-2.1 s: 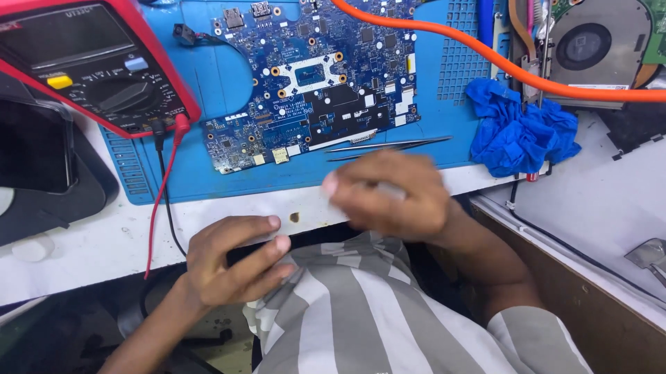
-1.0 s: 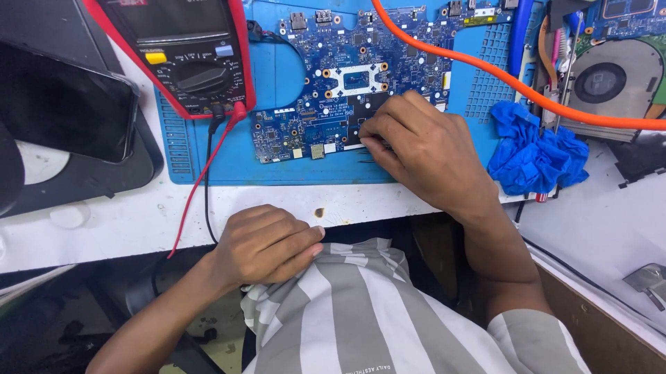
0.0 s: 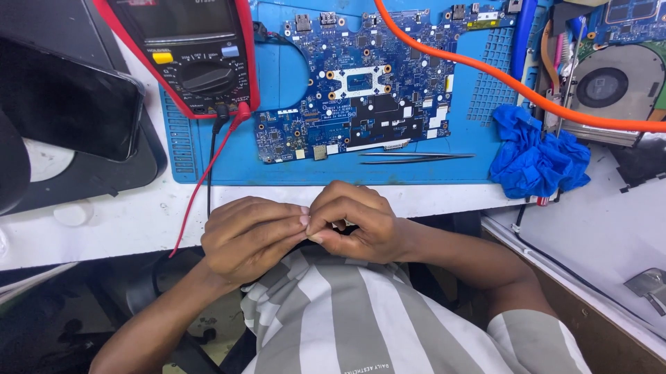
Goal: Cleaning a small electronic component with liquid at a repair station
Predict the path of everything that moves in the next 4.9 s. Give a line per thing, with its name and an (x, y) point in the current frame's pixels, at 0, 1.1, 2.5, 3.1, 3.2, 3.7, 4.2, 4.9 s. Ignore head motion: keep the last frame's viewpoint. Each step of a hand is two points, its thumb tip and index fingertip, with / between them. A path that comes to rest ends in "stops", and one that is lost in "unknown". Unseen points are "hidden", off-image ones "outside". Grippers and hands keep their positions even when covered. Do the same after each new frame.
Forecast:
tiny black chip: hidden hidden hidden hidden hidden hidden (287, 210) (304, 206)
left hand: (306, 225)/(308, 222) (307, 233)/(306, 224) (297, 222)/(299, 222) (280, 233)/(289, 232) (276, 236)/(287, 233) (274, 218)/(285, 210) (283, 212)/(291, 204) (289, 223)/(304, 200)
right hand: (311, 234)/(306, 227) (317, 234)/(317, 219) (314, 225)/(305, 225) (308, 237)/(300, 229) (301, 241)/(294, 232) (301, 225)/(297, 214) (305, 211)/(305, 200) (311, 211)/(316, 194)

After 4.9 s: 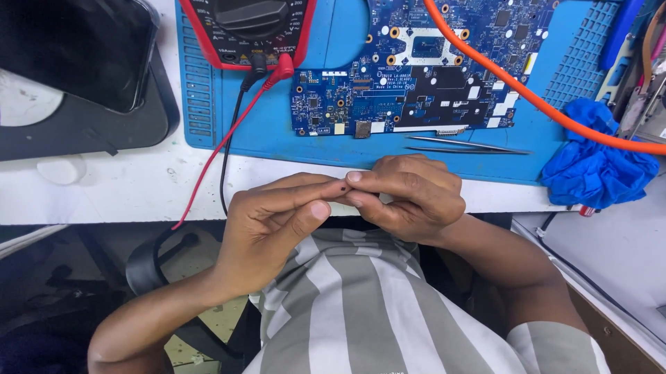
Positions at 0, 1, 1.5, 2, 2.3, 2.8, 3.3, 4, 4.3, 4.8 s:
tiny black chip: (342, 189) (337, 194) (335, 197) (342, 215) (346, 223) (350, 229) (349, 232) hidden hidden hidden
left hand: (323, 208)/(342, 182) (324, 214)/(343, 186) (315, 221)/(339, 190) (323, 228)/(341, 203) (330, 234)/(346, 211) (337, 241)/(351, 218) (335, 243)/(350, 221) (332, 245)/(333, 235) (275, 266)/(289, 257) (248, 266)/(258, 258)
right hand: (346, 195)/(356, 176) (345, 198)/(347, 182) (342, 200)/(344, 184) (342, 217)/(345, 207) (348, 219)/(351, 212) (350, 223)/(354, 217) (350, 226)/(353, 219) (332, 237)/(331, 232) (334, 267)/(329, 251) outside

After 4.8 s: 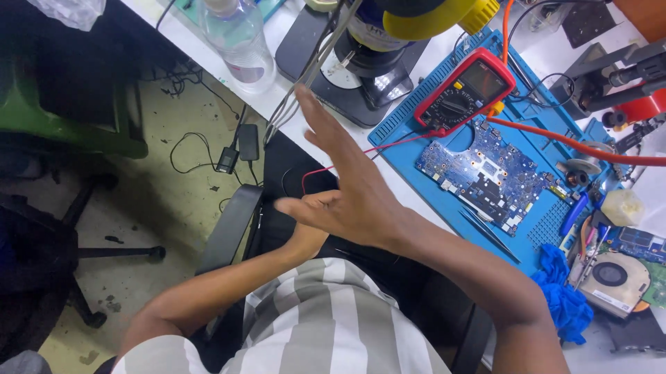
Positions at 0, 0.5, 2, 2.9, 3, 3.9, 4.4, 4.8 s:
clear plastic bottle with white cap: (239, 44) (242, 47) (417, 277) (513, 317) (514, 304) (517, 288) (518, 282) (520, 280)
left hand: (356, 201)/(361, 203) (349, 195)/(360, 199) (445, 265)/(451, 266) (417, 217)/(419, 218) (413, 216)/(416, 218) (439, 205)/(441, 203) stops
right hand: (276, 201)/(303, 100) (214, 76)/(240, 14) (449, 290)/(434, 242) (478, 314)/(530, 256) (500, 312)/(527, 244) (513, 284)/(515, 226) (515, 279)/(516, 225) (510, 287)/(519, 222)

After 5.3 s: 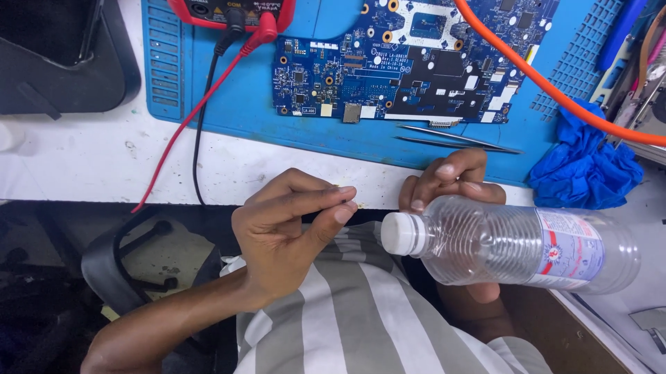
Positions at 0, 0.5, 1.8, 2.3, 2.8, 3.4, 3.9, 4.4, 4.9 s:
clear plastic bottle with white cap: (515, 245) (549, 314) (555, 293) (568, 294) (568, 291) (596, 212) (601, 203) stops
tiny black chip: (343, 202) (370, 196) (365, 196) (361, 204) (363, 208) (382, 251) (400, 255) stops
left hand: (345, 207)/(343, 191) (352, 213)/(371, 187) (345, 218)/(370, 185) (343, 223)/(365, 191) (344, 226)/(369, 196) (364, 265)/(388, 240) (386, 266)/(401, 236) stops
right hand: (491, 293)/(469, 188) (467, 321)/(536, 235) (472, 277)/(512, 244) (467, 283)/(497, 268) (512, 289)/(557, 242) (576, 262)/(553, 169) (588, 259)/(560, 165) stops

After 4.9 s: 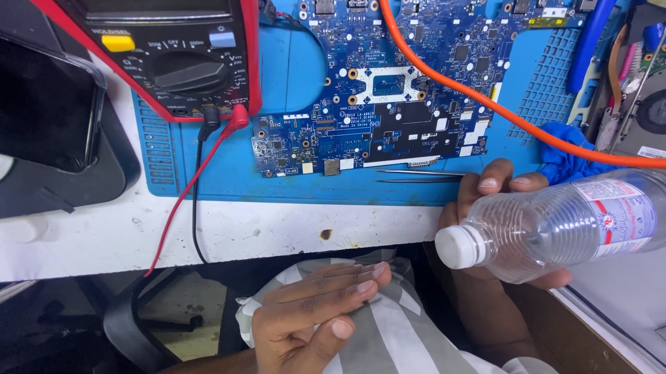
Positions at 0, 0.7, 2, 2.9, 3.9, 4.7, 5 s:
clear plastic bottle with white cap: (562, 224) (560, 225) (567, 220) (558, 218) (543, 228) (543, 234) (558, 234)
tiny black chip: (365, 302) hidden hidden (277, 261) hidden hidden hidden
left hand: (350, 316)/(368, 281) (348, 315)/(369, 284) (296, 306)/(309, 292) (275, 277)/(286, 247) (302, 289)/(296, 275) (312, 276)/(309, 265) (321, 271)/(321, 262)

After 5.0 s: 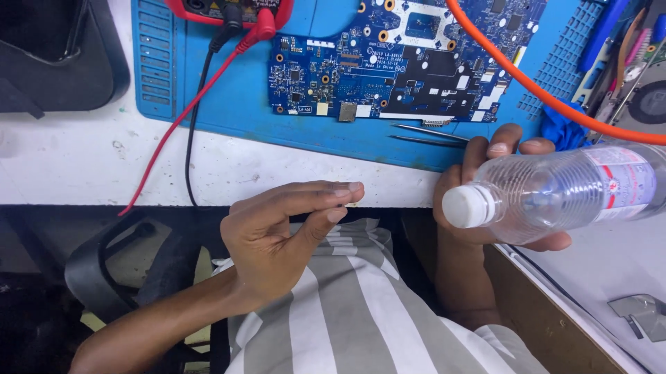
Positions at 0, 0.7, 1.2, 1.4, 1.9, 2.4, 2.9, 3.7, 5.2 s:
left hand: (341, 210)/(344, 199) (351, 199)/(355, 181) (348, 194)/(352, 177) (347, 195)/(352, 179) (345, 195)/(346, 178) (342, 208)/(348, 194) (360, 232)/(365, 223) (384, 265)/(382, 260) (383, 264)/(383, 258)
right hand: (563, 244)/(531, 152) (563, 244)/(524, 157) (562, 243)/(522, 153) (560, 246)/(519, 153) (568, 240)/(520, 148) (563, 238)/(524, 146) (557, 241)/(523, 151) (557, 244)/(519, 152) (572, 241)/(535, 127)

